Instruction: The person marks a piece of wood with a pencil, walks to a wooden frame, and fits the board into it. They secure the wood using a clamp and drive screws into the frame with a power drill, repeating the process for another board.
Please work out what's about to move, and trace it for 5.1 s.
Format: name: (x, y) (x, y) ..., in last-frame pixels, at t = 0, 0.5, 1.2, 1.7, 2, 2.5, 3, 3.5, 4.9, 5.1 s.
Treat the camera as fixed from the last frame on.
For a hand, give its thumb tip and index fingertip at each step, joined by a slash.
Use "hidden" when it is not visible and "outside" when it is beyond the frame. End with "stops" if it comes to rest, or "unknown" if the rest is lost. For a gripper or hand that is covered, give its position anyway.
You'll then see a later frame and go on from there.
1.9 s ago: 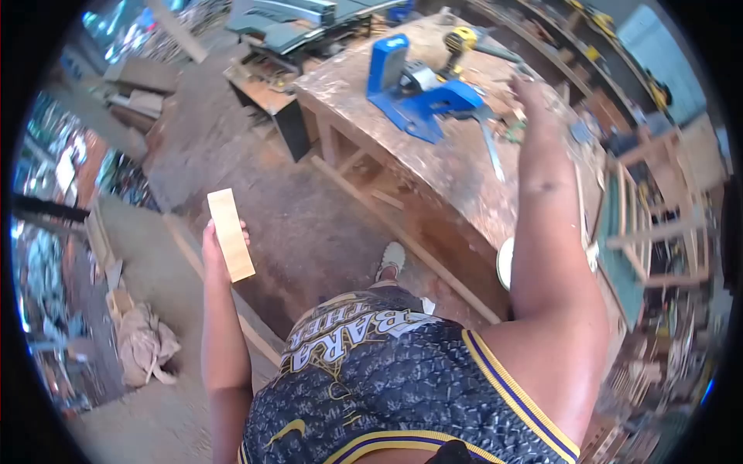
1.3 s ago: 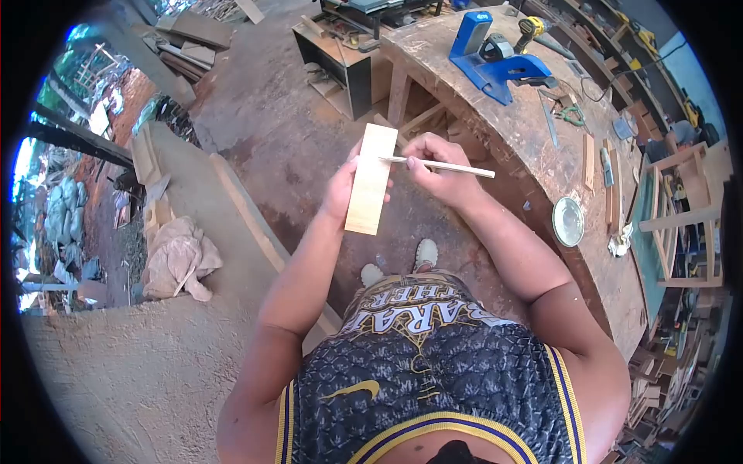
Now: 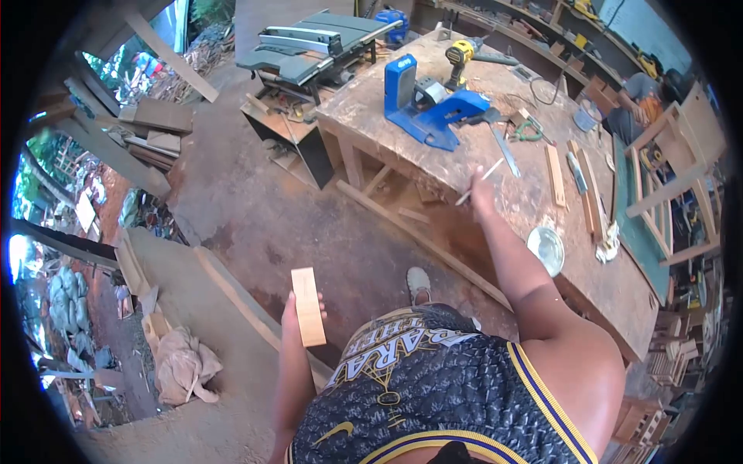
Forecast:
short light wooden board: (308, 306) (326, 240) (484, 353) (558, 454) (581, 445) outside outside hidden hidden hidden
pale pencil: (479, 182) (459, 138) hidden hidden hidden hidden hidden hidden hidden hidden
left hand: (289, 293)/(311, 289) (301, 230)/(325, 222) (480, 363)/(486, 354) (588, 442)/(576, 452) (578, 450)/(576, 447) outside outside unknown
right hand: (478, 168)/(465, 187) (469, 171)/(475, 157) (492, 408)/(499, 404) outside/(549, 461) (575, 457)/(571, 452) outside outside outside unknown

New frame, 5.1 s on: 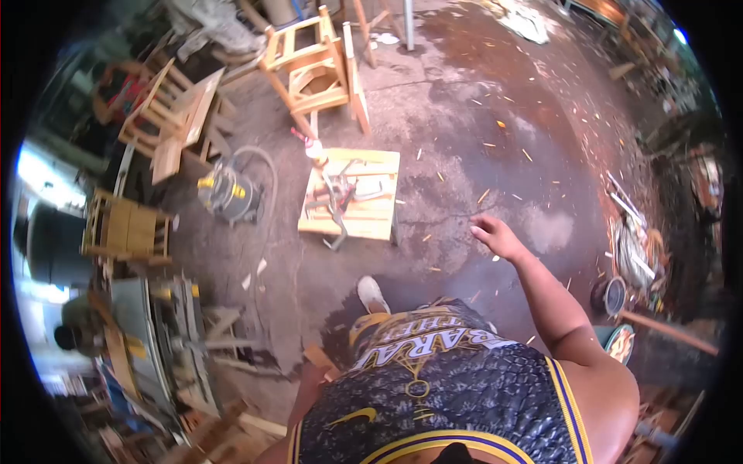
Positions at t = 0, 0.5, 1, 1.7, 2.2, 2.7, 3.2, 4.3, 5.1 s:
short light wooden board: (322, 362) (352, 130) (379, 114) (395, 105) (469, 105) (413, 111) hidden (353, 36) (369, 26)
left hand: (328, 366)/(319, 361) (358, 135)/(357, 136) (384, 114)/(373, 125) (395, 102)/(394, 108) (469, 100)/(469, 108) (414, 109)/(410, 114) (364, 87)/(361, 91) (359, 33)/(352, 42) (373, 26)/(371, 29)
right hand: (468, 233)/(469, 223) (508, 224)/(510, 229) (483, 88)/(484, 93) (363, 78)/(364, 87) (345, 85)/(343, 92) (347, 85)/(344, 90) (366, 79)/(365, 86) (480, 69)/(486, 71) (422, 24)/(420, 24)

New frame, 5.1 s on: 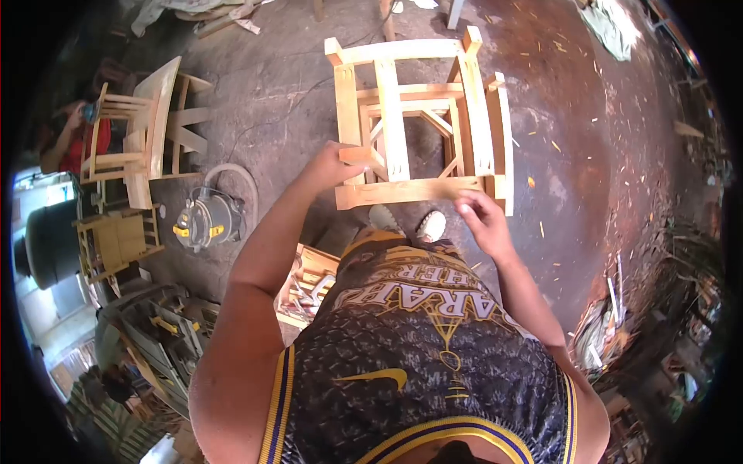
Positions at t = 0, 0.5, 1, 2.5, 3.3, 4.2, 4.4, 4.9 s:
short light wooden board: (359, 157) (366, 164) (370, 175) (373, 165) (367, 173) (370, 175) (374, 167) (368, 164)
left hand: (365, 170)/(363, 157) (365, 179)/(371, 166) (367, 187)/(378, 167) (381, 146)/(397, 145) (392, 184)/(395, 188) (390, 185)/(389, 178) stops
right hand: (462, 208)/(461, 195) (401, 168)/(411, 163) (393, 190)/(412, 171) (364, 188)/(385, 184) (370, 185)/(396, 180) (357, 190)/(398, 176) (355, 196)/(390, 193) (351, 174)/(385, 165)

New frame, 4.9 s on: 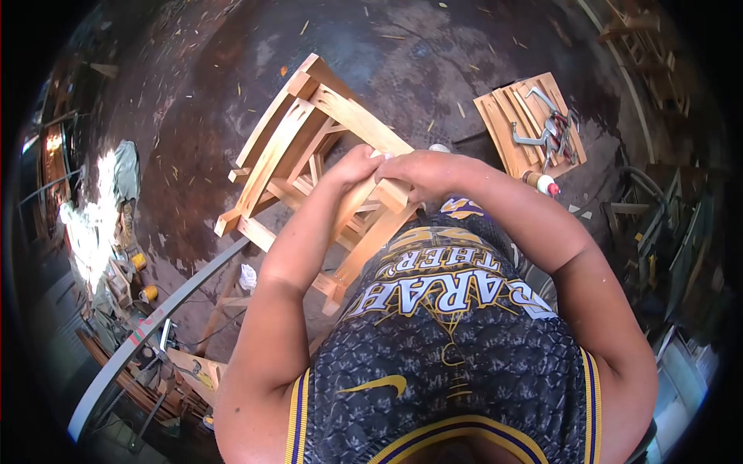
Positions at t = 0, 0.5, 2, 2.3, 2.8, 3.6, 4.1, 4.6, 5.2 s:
short light wooden board: (392, 195) (396, 188) (406, 184) (405, 184) (398, 185) stops
metal locking C-clamp: (560, 133) (560, 133) (560, 133) (560, 133) (560, 133) (563, 138) (588, 126) (513, 99) (412, 129)
left hand: (393, 157)/(394, 161) (392, 159)/(389, 159) (389, 173)/(395, 160) (387, 172)/(395, 162) (383, 159)/(390, 161) (393, 155)/(389, 154) (392, 157)/(391, 156) (386, 158)/(386, 169) (386, 161)/(381, 166)
right hand: (414, 199)/(381, 181) (409, 192)/(386, 177) (415, 191)/(417, 180) (418, 193)/(420, 177) (505, 161)/(516, 142) (558, 115)/(555, 129) (585, 113)/(584, 123) (563, 114)/(516, 95) (460, 115)/(418, 109)

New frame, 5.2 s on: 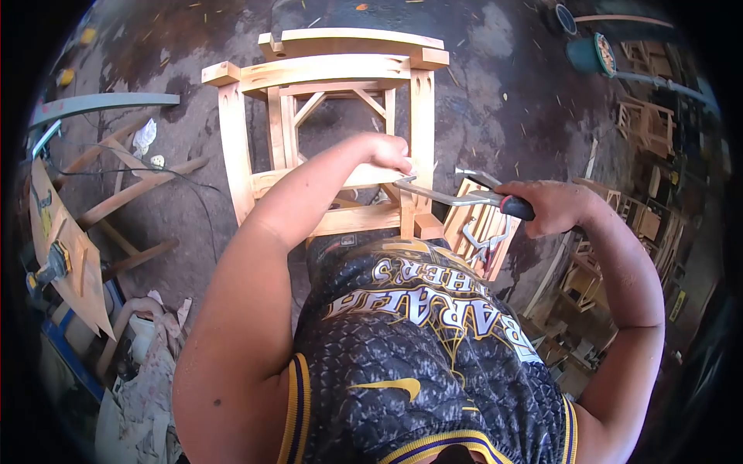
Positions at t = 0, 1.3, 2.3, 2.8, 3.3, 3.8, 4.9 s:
short light wooden board: (406, 213) (406, 213) (420, 207) (421, 205) (422, 208) (416, 213) (411, 210)
metal locking C-clamp: (485, 197) (504, 236) (498, 236) stops
left hand: (409, 175)/(396, 172) (396, 189)/(409, 177) (411, 184)/(411, 179) (408, 177)/(408, 172) (403, 185)/(408, 180) (403, 191)/(416, 180) (411, 188)/(410, 180)
right hand: (532, 232)/(501, 190) (489, 255)/(507, 249) (413, 211)/(422, 209) (414, 207)/(421, 204) (410, 205)/(421, 206) (419, 208)/(424, 205) (422, 219)/(428, 211)

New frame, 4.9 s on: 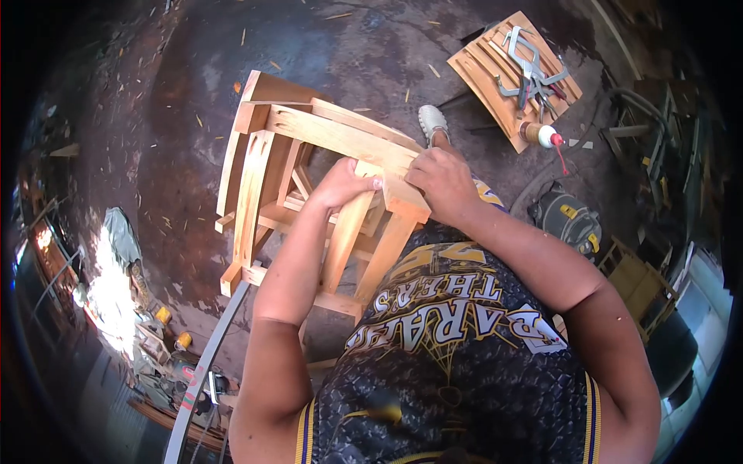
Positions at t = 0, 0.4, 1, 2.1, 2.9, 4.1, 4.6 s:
left hand: (384, 182)/(384, 166) (376, 169)/(383, 175) (377, 167)/(382, 173) (373, 159)/(382, 173) (376, 161)/(380, 164) (381, 169)/(382, 158) (379, 163)/(382, 162)
right hand: (421, 191)/(414, 182) (417, 195)/(415, 186) (417, 197)/(414, 184) (417, 196)/(414, 181) (414, 196)/(408, 182) (412, 206)/(406, 170) (473, 183)/(473, 130)

